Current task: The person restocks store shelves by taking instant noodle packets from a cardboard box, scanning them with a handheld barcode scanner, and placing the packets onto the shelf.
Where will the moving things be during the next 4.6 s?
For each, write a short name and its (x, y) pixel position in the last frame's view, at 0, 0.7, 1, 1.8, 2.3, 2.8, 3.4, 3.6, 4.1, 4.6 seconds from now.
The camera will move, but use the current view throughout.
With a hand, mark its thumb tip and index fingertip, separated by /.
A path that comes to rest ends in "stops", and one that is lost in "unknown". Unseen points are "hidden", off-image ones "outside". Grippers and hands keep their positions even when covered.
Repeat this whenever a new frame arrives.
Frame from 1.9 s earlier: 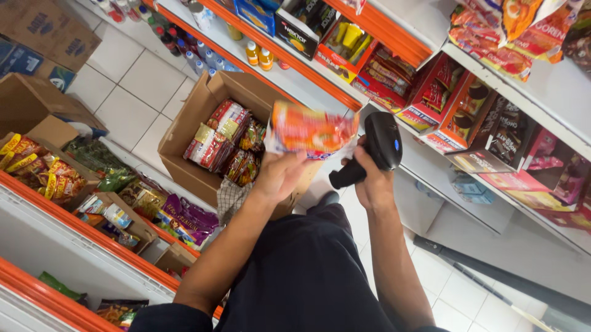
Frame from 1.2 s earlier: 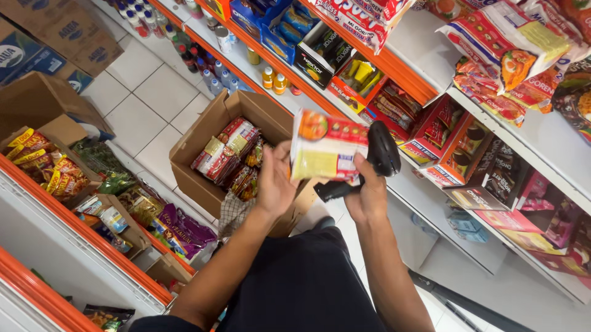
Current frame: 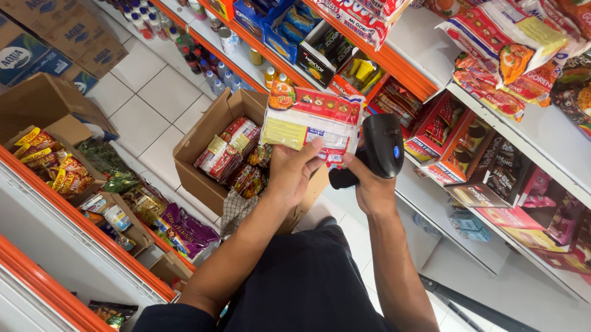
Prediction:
black handheld barcode scanner: (380, 148) (391, 148) (344, 182) (404, 160) (479, 188) (572, 167) outside outside outside outside
orange-white Sedaap noodle packet: (312, 123) (307, 118) (297, 113) (354, 145) (427, 141) (518, 130) (538, 112) (538, 111) (579, 114) outside
orange-white Sedaap noodle packet: (506, 37) (506, 37) (506, 37) (506, 37) (506, 37) (506, 37) (506, 37) outside (584, 46) outside
left hand: (317, 142)/(311, 126) (307, 138)/(311, 124) (300, 134)/(303, 122) (341, 147)/(348, 120) (415, 161)/(434, 144) (478, 141)/(524, 138) (478, 51)/(505, 6) (484, 54)/(516, 20) (541, 16)/outside (549, 81)/(558, 40)
right hand: (345, 160)/(360, 136) (359, 158)/(367, 147) (322, 196)/(329, 190) (371, 172)/(395, 144) (448, 184)/(452, 174) (520, 165)/(548, 143) (555, 140)/(587, 127) (555, 139)/(588, 127) outside outside

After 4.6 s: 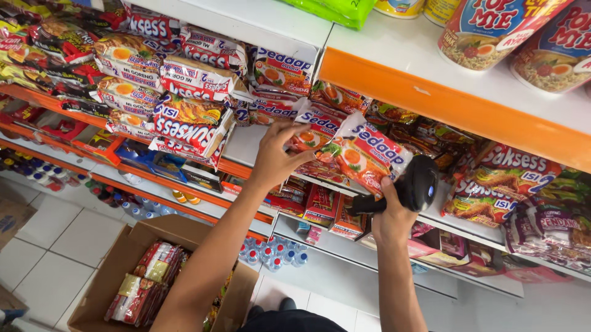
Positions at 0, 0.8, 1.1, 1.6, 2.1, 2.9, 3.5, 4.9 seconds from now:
black handheld barcode scanner: (416, 184) (409, 94) (401, 67) (378, 86) (360, 132) (328, 221) (220, 260) (226, 221)
orange-white Sedaap noodle packet: (368, 155) (345, 82) (343, 53) (342, 63) (339, 83) stops
orange-white Sedaap noodle packet: hidden hidden hidden hidden hidden hidden (134, 265) (167, 223)
left hand: (318, 155)/(310, 125) (310, 93)/(302, 82) (308, 67)/(303, 58) (306, 77)/(303, 69) (312, 139)/(311, 112) (250, 205)/(246, 197) (192, 288)/(178, 281) (167, 243)/(164, 231)
right hand: (385, 182)/(403, 174) (370, 106)/(386, 92) (370, 83)/(386, 72) (359, 105)/(373, 96) (340, 141)/(352, 127) (310, 212)/(324, 192) (213, 272)/(215, 266) (218, 231)/(219, 221)

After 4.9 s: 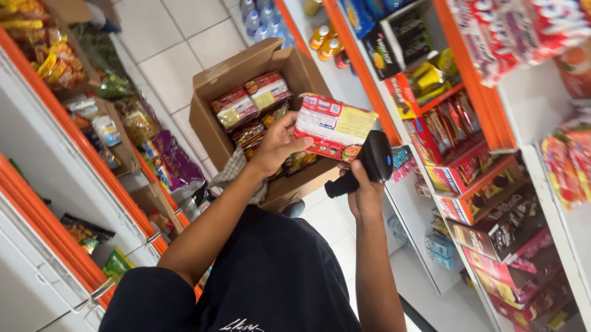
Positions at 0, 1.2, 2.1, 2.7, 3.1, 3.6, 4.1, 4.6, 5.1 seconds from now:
black handheld barcode scanner: (373, 159) (421, 205) (519, 242) (484, 233) (481, 232) (477, 225) (420, 235) (414, 237) (490, 266)
orange-white Sedaap noodle packet: (334, 127) (364, 220) (435, 177) (421, 168) (418, 166) (416, 161) (409, 143) (402, 141) (434, 201)
left hand: (310, 141)/(311, 123) (384, 204)/(393, 171) (391, 182)/(402, 172) (417, 191)/(414, 162) (411, 187)/(410, 163) (412, 192)/(407, 160) (407, 174)/(402, 148) (402, 170)/(399, 147) (422, 214)/(440, 187)
right hand: (361, 164)/(361, 149) (393, 220)/(407, 199) (464, 224)/(499, 217) (443, 220)/(469, 208) (440, 219)/(468, 209) (440, 218)/(460, 205) (395, 238)/(403, 228) (389, 240)/(395, 232) (466, 259)/(488, 232)

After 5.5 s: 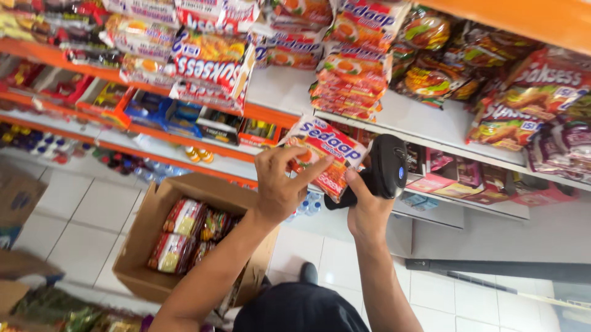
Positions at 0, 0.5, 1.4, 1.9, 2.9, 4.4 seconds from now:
black handheld barcode scanner: (384, 168) (426, 95) (399, 67) (351, 149) (273, 208) (271, 174)
orange-white Sedaap noodle packet: (323, 155) (366, 75) (379, 14) (399, 22) stops
orange-white Sedaap noodle packet: (186, 217) (186, 217) (186, 217) (186, 217) (208, 190) (222, 220)
left hand: (307, 168)/(327, 155) (352, 101)/(367, 80) (362, 44)/(360, 19) (311, 144)/(312, 142) (225, 196)/(231, 197) (234, 213)/(229, 191)
right hand: (351, 173)/(377, 147) (398, 102)/(419, 80) (394, 71)/(418, 30) (341, 155)/(353, 127) (266, 217)/(268, 215) (267, 195)/(269, 188)

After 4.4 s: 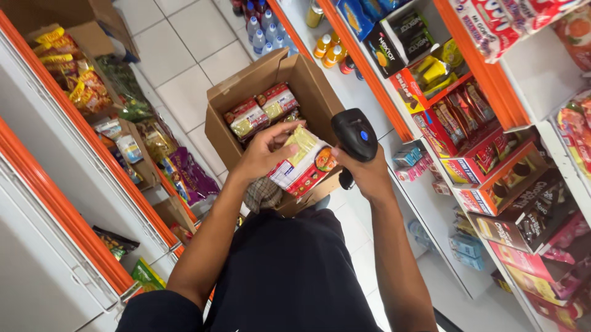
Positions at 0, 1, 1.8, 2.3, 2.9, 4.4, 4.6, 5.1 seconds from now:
black handheld barcode scanner: (355, 136) (423, 173) (406, 167) (406, 166) (407, 171) (445, 199) (443, 198) (534, 225)
orange-white Sedaap noodle packet: (303, 162) (359, 148) (350, 131) (356, 125) (349, 115) (389, 169) (386, 171) (458, 190)
left hand: (294, 148)/(302, 121) (320, 149)/(322, 120) (333, 144)/(344, 133) (358, 151)/(358, 131) (360, 146)/(357, 123) (367, 173)/(374, 166) (364, 173)/(388, 174) (434, 212)/(466, 179)
right hand: (335, 153)/(340, 146) (393, 173)/(410, 159) (386, 167)/(394, 156) (375, 166)/(386, 158) (375, 160)/(405, 151) (433, 206)/(430, 185) (413, 197)/(445, 178) (496, 218)/(522, 201)

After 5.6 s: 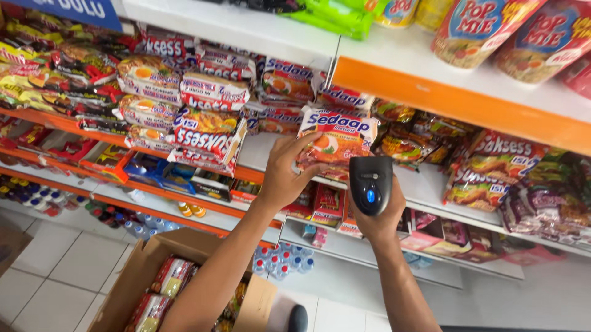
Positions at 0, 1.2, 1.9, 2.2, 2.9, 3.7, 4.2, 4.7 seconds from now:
black handheld barcode scanner: (370, 184) (354, 166) (285, 244) (253, 272) (242, 278) (257, 245) (292, 243) (335, 228)
orange-white Sedaap noodle packet: (336, 140) (341, 123) (374, 118) hidden hidden hidden hidden hidden
orange-white Sedaap noodle packet: (150, 312) (150, 312) (150, 312) (150, 312) (165, 291) (232, 259) (248, 258) (287, 224)
left hand: (325, 168)/(316, 134) (325, 140)/(320, 111) (260, 254)/(259, 251) (220, 290)/(208, 279) (140, 289)/(160, 288) (212, 269)/(206, 253) (237, 250)/(233, 235) (264, 216)/(269, 211)
right hand: (349, 185)/(370, 171) (347, 167)/(374, 129) (281, 256)/(288, 233) (246, 289)/(247, 282) (236, 286)/(239, 284) (256, 247)/(251, 251) (286, 251)/(284, 245) (324, 241)/(323, 227)

